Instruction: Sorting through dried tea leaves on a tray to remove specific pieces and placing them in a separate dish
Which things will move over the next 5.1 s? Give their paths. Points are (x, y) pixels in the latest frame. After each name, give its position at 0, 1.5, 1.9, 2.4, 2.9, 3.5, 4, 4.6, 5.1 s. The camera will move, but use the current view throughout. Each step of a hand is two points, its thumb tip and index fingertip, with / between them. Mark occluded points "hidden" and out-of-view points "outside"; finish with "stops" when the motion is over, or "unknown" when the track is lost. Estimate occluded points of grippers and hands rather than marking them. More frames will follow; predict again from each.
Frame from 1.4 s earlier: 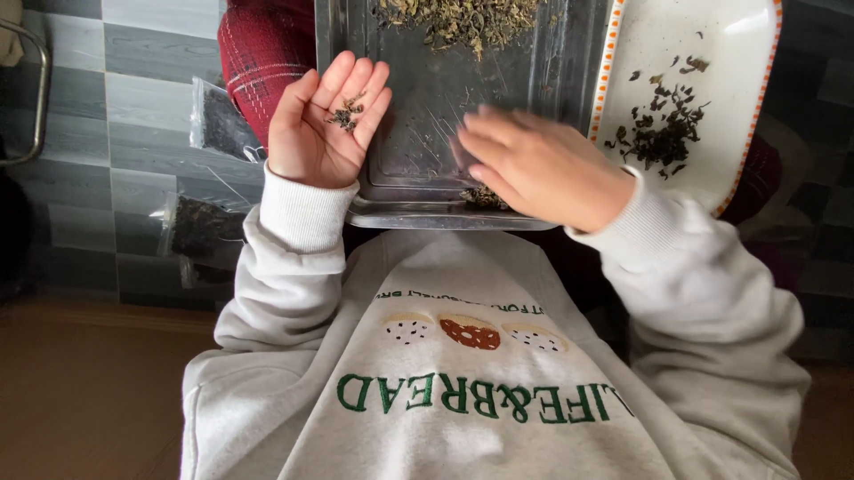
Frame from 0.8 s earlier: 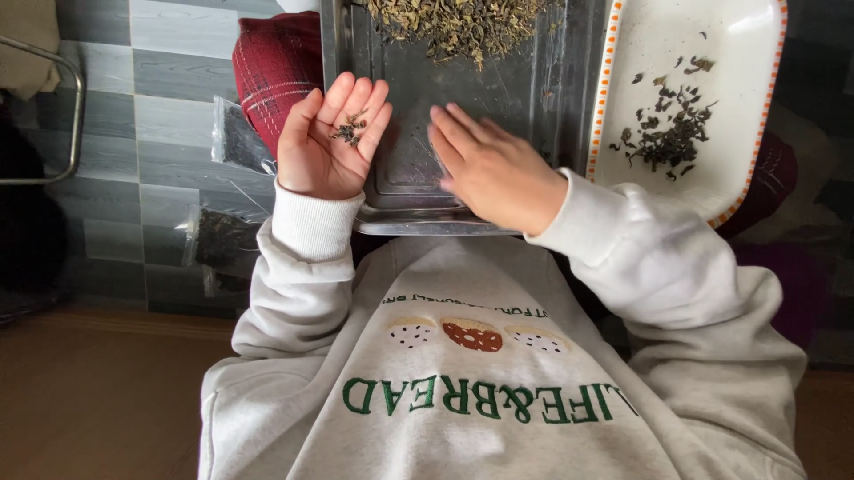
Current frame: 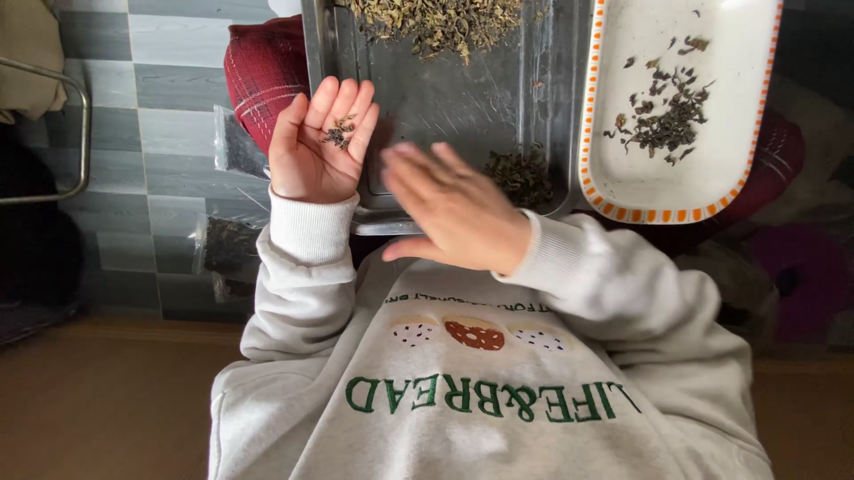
pinch of dried tea leaves: hidden hidden hidden hidden hidden hidden (451, 33) (443, 148) (443, 142)
left hand: (303, 101)/(333, 84) (772, 9)/outside (602, 217)/(638, 117) (462, 32)/outside (463, 31)/outside outside (467, 7)/outside (461, 118)/(462, 117) (435, 99)/(449, 91)
right hand: (390, 260)/(394, 169) (550, 171)/(550, 182) (767, 142)/(660, 78) (644, 182)/(551, 134) (556, 185)/(522, 191) (561, 186)/(543, 180) (632, 285)/(628, 310) (721, 364)/(729, 417) (504, 209)/(514, 216)

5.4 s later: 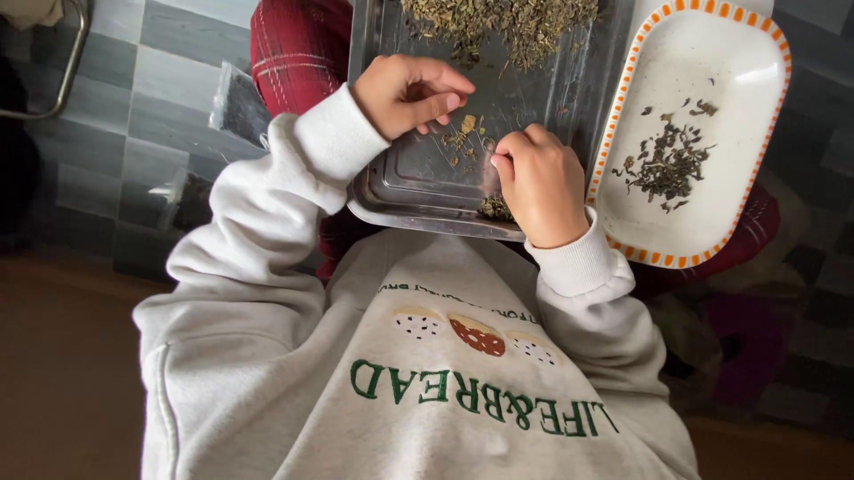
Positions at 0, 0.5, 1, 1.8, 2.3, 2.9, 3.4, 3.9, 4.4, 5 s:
small pile of green tea leaves: (496, 207) (496, 207) (496, 207) (539, 206) (520, 198) stops
pinch of dried tea leaves: hidden hidden hidden hidden hidden (491, 60) (459, 119) (467, 130) stops
left hand: (460, 103)/(472, 93) (473, 121)/(488, 113) (485, 113)/(487, 74) (537, 241)/(556, 163) unknown
right hand: (497, 160)/(503, 160) (529, 141)/(529, 140) (619, 147)/(623, 138) (652, 159)/(640, 158) (643, 169)/(639, 164) (631, 170)/(626, 165) (429, 199)/(435, 193) (474, 173)/(478, 154) (472, 163)/(468, 140) (516, 164)/(510, 144)

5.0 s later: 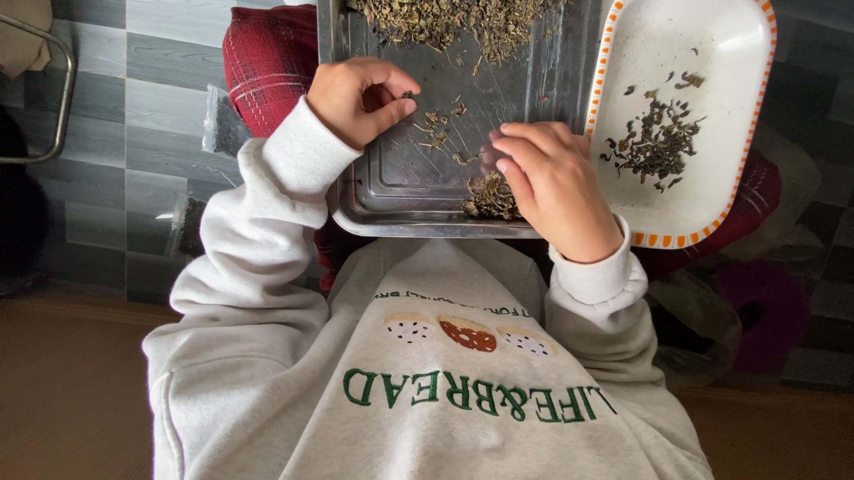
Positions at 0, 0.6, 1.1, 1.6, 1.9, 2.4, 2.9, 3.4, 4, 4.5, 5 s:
small pile of green tea leaves: (492, 197) (492, 197) (492, 197) (492, 197) (492, 197) (492, 197) (492, 197) (542, 186) (516, 196) stops
left hand: (414, 102)/(415, 96) (643, 160)/(696, 140) (440, 107)/(444, 68) (456, 111)/(457, 109) (476, 93)/(476, 99) (623, 110)/(623, 94) (508, 204)/(493, 127) (520, 250)/(520, 165) (497, 204)/(465, 128) (500, 65)/(525, 44) (496, 80)/(502, 65)
right hand: (504, 162)/(496, 143) (679, 199)/(668, 187) (622, 195)/(613, 186) (605, 192)/(597, 184) (607, 204)/(601, 191) (577, 231)/(576, 214) (555, 222)/(550, 204) (556, 213)/(552, 196) (559, 216)/(554, 199) (561, 217)/(556, 207) (561, 214)/(555, 207)

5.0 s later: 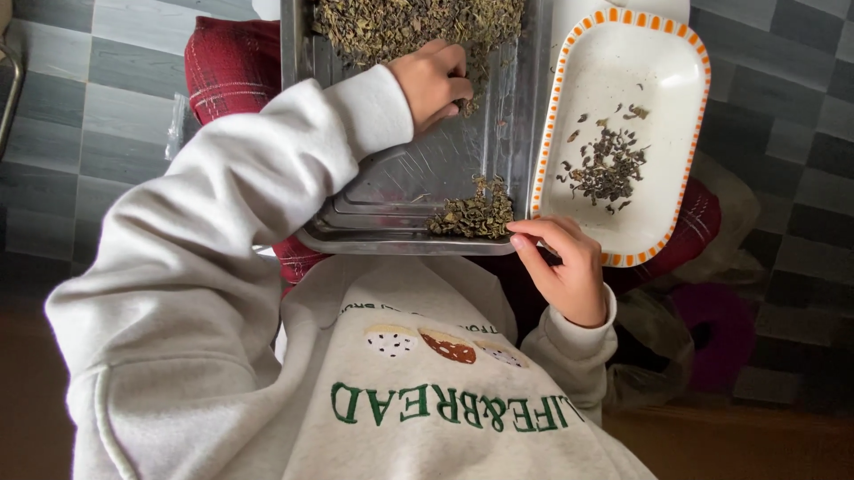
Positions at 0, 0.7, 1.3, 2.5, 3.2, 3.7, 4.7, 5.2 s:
loose clump of tea leaves and stems: hidden hidden hidden (414, 137) (384, 153) stops
small bunch of dark tea stems: hidden hidden hidden hidden hidden hidden (276, 178) (318, 177)
left hand: (460, 107)/(466, 93) (456, 147)/(476, 115) (481, 160)/(500, 95) (395, 147)/(403, 123) (341, 157)/(350, 143) (325, 152)/(362, 133) (246, 142)/(296, 124) (297, 142)/(342, 122)
right hand: (516, 235)/(511, 229) (518, 234)/(513, 227) (516, 234)/(512, 228) (524, 232)/(520, 226) (421, 153)/(424, 150) (397, 161)/(402, 156) (391, 158)/(393, 162) (388, 145)/(395, 146)

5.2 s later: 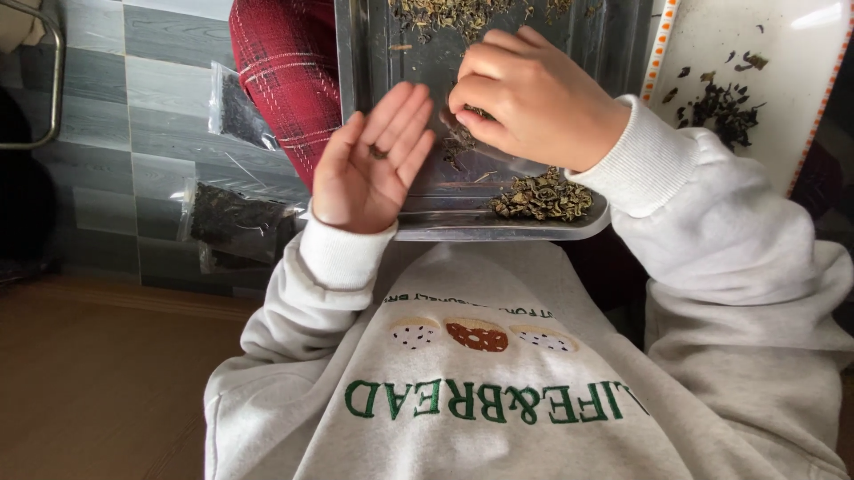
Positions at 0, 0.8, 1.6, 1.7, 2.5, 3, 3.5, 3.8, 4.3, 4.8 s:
small bunch of dark tea stems: (378, 152) (357, 160) (347, 153) (348, 153) hidden hidden hidden hidden hidden (381, 151)
left hand: (355, 114)/(402, 86) (330, 125)/(370, 92) (322, 119)/(357, 95) (325, 120)/(364, 92) (294, 106)/(323, 113) (432, 122)/(413, 116) (413, 116)/(422, 124) (417, 98)/(433, 133) (334, 88)/(327, 131) (374, 104)/(387, 115)
right hand: (455, 110)/(463, 111) (394, 140)/(389, 133) (471, 103)/(482, 98) (470, 107)/(479, 100) (465, 94)/(468, 91) (455, 96)/(474, 96) (444, 94)/(444, 93) (396, 144)/(419, 132) (454, 161)/(455, 156) (458, 127)/(455, 121)

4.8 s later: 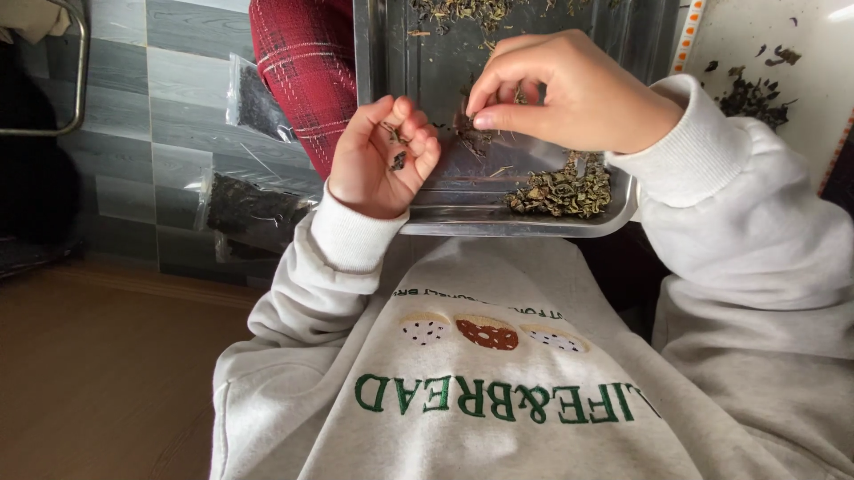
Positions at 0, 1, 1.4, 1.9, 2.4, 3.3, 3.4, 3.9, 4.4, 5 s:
small bunch of dark tea stems: (396, 147) (341, 150) (348, 152) (419, 173) (315, 156) (367, 155) (348, 159) (355, 157) (363, 155) (363, 154)
left hand: (390, 99)/(403, 110) (321, 106)/(344, 98) (327, 107)/(340, 109) (402, 124)/(452, 106) (290, 112)/(329, 82) (356, 114)/(401, 92) (336, 120)/(378, 96) (345, 122)/(387, 94) (355, 116)/(399, 90) (355, 115)/(396, 92)
right hand: (475, 124)/(471, 117) (484, 139)/(477, 122) (482, 136)/(485, 139) (432, 153)/(413, 149) (461, 151)/(476, 139) (456, 83)/(459, 86) (466, 117)/(470, 110) (459, 141)/(464, 142) (466, 126)/(474, 132) (472, 127)/(484, 131)

